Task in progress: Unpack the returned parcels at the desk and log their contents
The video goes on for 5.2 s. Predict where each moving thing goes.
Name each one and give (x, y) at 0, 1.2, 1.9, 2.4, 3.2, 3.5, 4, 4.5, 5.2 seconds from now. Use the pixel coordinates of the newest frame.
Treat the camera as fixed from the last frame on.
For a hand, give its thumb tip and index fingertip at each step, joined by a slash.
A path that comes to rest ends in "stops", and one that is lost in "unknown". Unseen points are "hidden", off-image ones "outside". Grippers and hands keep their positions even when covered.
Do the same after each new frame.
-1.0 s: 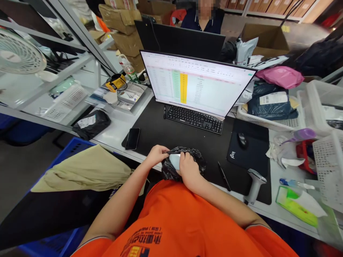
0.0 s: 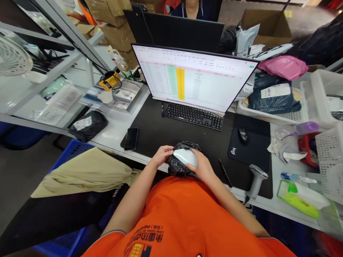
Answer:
black plastic mailer bag: (182, 163) (186, 163) (191, 162) (193, 159) (189, 152) (187, 148) (187, 153) (186, 159) (181, 159)
pale blue and pink beauty box: (185, 158) (188, 154) (196, 150) (195, 150) (180, 150) (177, 147) (177, 155) (200, 155) (199, 166)
left hand: (175, 152)/(175, 150) (187, 138)/(183, 141) (188, 155)/(192, 147) (192, 163)/(192, 162) (174, 155)/(170, 153) (172, 153)/(170, 147) (171, 154)/(169, 153) (178, 150)/(179, 155) (172, 142)/(166, 149)
right hand: (187, 164)/(189, 149) (196, 171)/(197, 164) (202, 166)/(202, 169) (203, 164)/(201, 163) (211, 165)/(206, 161) (180, 158)/(178, 147) (182, 161)/(181, 148) (204, 164)/(205, 150) (199, 171)/(202, 157)

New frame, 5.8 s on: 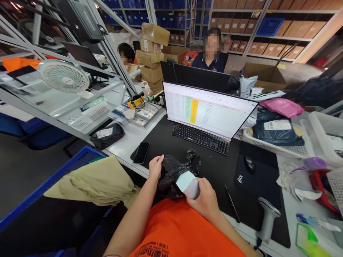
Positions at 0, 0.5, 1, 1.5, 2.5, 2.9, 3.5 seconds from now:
black plastic mailer bag: (174, 176) (185, 179) (173, 181) (157, 167) (170, 171) stops
pale blue and pink beauty box: (188, 185) (211, 190) (192, 186) (227, 188) (195, 170) (193, 168) (193, 171)
gray barcode scanner: (268, 218) (268, 218) (268, 218) (268, 218) (268, 218) (252, 209) (229, 196)
left hand: (165, 154)/(164, 159) (179, 159)/(179, 166) (160, 162)/(160, 171) (146, 153)/(148, 161) (189, 167)/(188, 167) (188, 167)/(184, 165) (190, 172)/(183, 166)
right hand: (192, 192)/(193, 181) (211, 193)/(217, 181) (189, 194)/(196, 177) (229, 193)/(240, 180) (223, 191)/(226, 182) unknown

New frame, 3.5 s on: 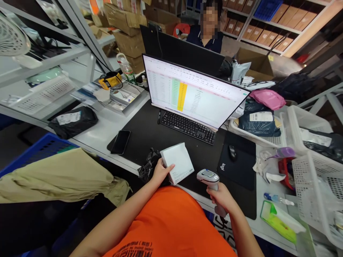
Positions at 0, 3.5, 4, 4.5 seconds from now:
black plastic mailer bag: (150, 165) outside outside outside
left hand: (174, 164)/(167, 158) outside outside outside

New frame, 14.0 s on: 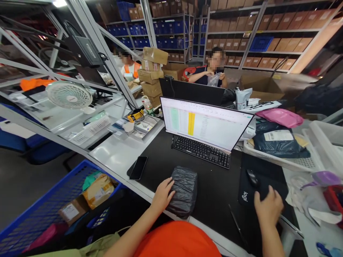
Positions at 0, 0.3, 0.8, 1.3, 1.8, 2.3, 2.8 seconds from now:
black wrapped parcel with white label: (182, 191) (182, 192) (182, 191) (182, 191) (183, 190) (181, 192) (174, 189)
slim black utility knife: (237, 223) (237, 223) (237, 223) (237, 223) (232, 216) (201, 192) (174, 183)
left hand: (173, 193)/(175, 183) (174, 192)/(177, 182) (175, 190)/(177, 182) (174, 188)/(177, 184) (175, 185)/(176, 186) (173, 189)/(174, 190) (173, 192)/(173, 194)

